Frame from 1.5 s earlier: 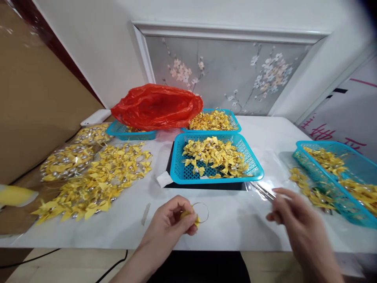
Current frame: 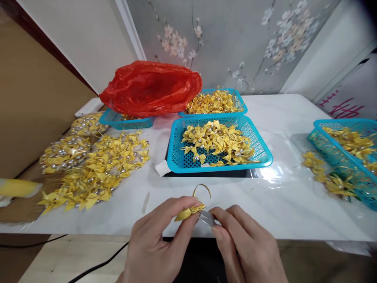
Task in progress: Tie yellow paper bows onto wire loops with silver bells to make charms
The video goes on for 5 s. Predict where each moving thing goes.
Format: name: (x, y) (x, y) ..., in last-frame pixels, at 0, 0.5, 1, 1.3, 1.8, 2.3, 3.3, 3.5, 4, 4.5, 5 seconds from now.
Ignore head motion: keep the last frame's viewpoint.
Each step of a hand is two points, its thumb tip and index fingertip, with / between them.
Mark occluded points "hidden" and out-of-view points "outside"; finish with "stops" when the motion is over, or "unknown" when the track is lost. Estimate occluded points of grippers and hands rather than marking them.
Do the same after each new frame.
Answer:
yellow bow with silver bell and wire loop: (190, 211) (193, 210) (193, 213) (191, 211) (186, 203) (196, 212) (205, 216) (201, 226) (186, 209) (188, 207) (188, 210)
metal thread snips: (209, 219) (208, 218) (206, 217) (209, 215) (259, 196) (261, 200) stops
left hand: (194, 211)/(201, 204) (194, 213)/(198, 200) (195, 214)/(198, 202) (197, 214)/(197, 202) (189, 202)/(187, 189) (200, 213)/(201, 188) (192, 210)/(204, 203) (193, 195)/(205, 210) (191, 197)/(187, 208) (186, 205)/(192, 200) (195, 222)/(194, 199)
right hand: (216, 227)/(206, 210) (215, 224)/(204, 211) (213, 223)/(203, 214) (216, 225)/(204, 213) (258, 199)/(256, 187) (215, 219)/(212, 205) (222, 204)/(212, 211) (217, 207)/(208, 214) (203, 229)/(200, 214) (206, 202)/(204, 215) (206, 202)/(206, 218)

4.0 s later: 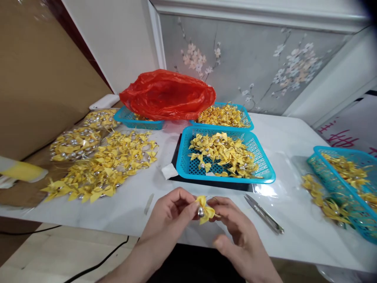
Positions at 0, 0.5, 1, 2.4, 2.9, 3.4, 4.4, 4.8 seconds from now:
yellow bow with silver bell and wire loop: (204, 210) (206, 208) (206, 211) (129, 174) (138, 171) (137, 175) stops
metal thread snips: (265, 215) (265, 215) (265, 215) (265, 215) (265, 215) (265, 215) (281, 225) (275, 222)
small white square block: (169, 171) (169, 171) (169, 171) (169, 171) (169, 171) (169, 171) (170, 163) (171, 165)
left hand: (203, 200)/(198, 211) (201, 207)/(203, 203) (208, 224)/(205, 203) (127, 176)/(129, 171) (128, 192)/(140, 183) unknown
right hand: (211, 233)/(209, 218) (215, 208)/(211, 221) (216, 207)/(213, 223) unknown

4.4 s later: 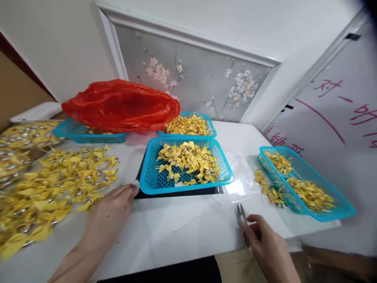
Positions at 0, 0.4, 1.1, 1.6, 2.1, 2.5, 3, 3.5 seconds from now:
metal thread snips: (243, 226) (237, 225) (214, 199) (225, 213) (235, 228) stops
thin yellow thread: (197, 218) (197, 218) (197, 218) (197, 218) (180, 233) (172, 241) (165, 234) (148, 243)
small white square block: (135, 185) (137, 186) (137, 192) (133, 195) (121, 204) stops
left hand: (134, 192)/(140, 192) (132, 195)/(139, 195) (126, 203)/(144, 194) (125, 210)/(144, 199) (136, 225)/(144, 227) (170, 256)/(177, 223) (151, 241)/(151, 244) (130, 227)/(130, 236)
right hand: (243, 221)/(244, 223) (238, 216)/(238, 218) (215, 203)/(215, 207) (219, 210)/(216, 213) (197, 224)/(192, 228) (180, 233)/(176, 245) (184, 228)/(183, 239) (175, 245)/(170, 257)

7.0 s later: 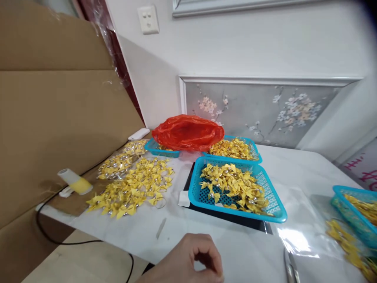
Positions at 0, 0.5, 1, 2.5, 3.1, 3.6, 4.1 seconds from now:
yellow bow with silver bell and wire loop: hidden (210, 180) (222, 180) (210, 246) (212, 250) (211, 250) (200, 232)
left hand: (216, 282)/(221, 282) (213, 182)/(215, 179) (223, 178)/(221, 185) (213, 233)/(216, 250) (212, 238)/(217, 250) (213, 238)/(214, 251) (206, 221)/(203, 228)

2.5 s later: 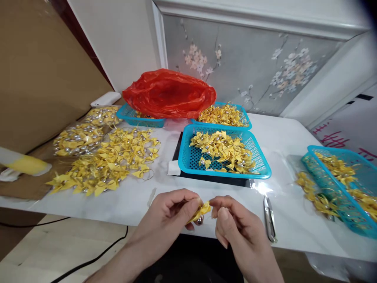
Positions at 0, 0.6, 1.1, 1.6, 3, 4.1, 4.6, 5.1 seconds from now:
yellow bow with silver bell and wire loop: (201, 212) (203, 215) (202, 215) (190, 201) (203, 205) (204, 208) (206, 209) (207, 210)
left hand: (204, 200)/(208, 214) (203, 204)/(209, 214) (204, 204)/(205, 215) (196, 189)/(193, 197) (203, 202)/(206, 215) (203, 196)/(200, 210) (203, 200)/(204, 212) (205, 205)/(208, 211)
right hand: (220, 206)/(208, 206) (217, 208)/(212, 229) (209, 218)/(206, 231) (215, 216)/(209, 213) (205, 200)/(202, 210) (211, 206)/(209, 219) (216, 209)/(213, 222) (212, 220)/(211, 219)

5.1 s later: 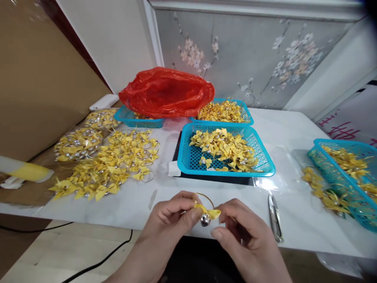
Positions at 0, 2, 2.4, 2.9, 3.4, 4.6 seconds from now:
yellow bow with silver bell and wire loop: (207, 214) (196, 207) (189, 203) (182, 199) (184, 200) (210, 217)
left hand: (205, 209)/(208, 216) (191, 208)/(191, 196) (186, 202)/(188, 192) (192, 209)/(185, 192) (190, 206)/(189, 191) (207, 217)/(203, 218)
right hand: (213, 224)/(212, 223) (244, 221)/(241, 204) (223, 212)/(207, 207) (217, 211)/(199, 216) (213, 210)/(194, 207) (219, 215)/(209, 222)

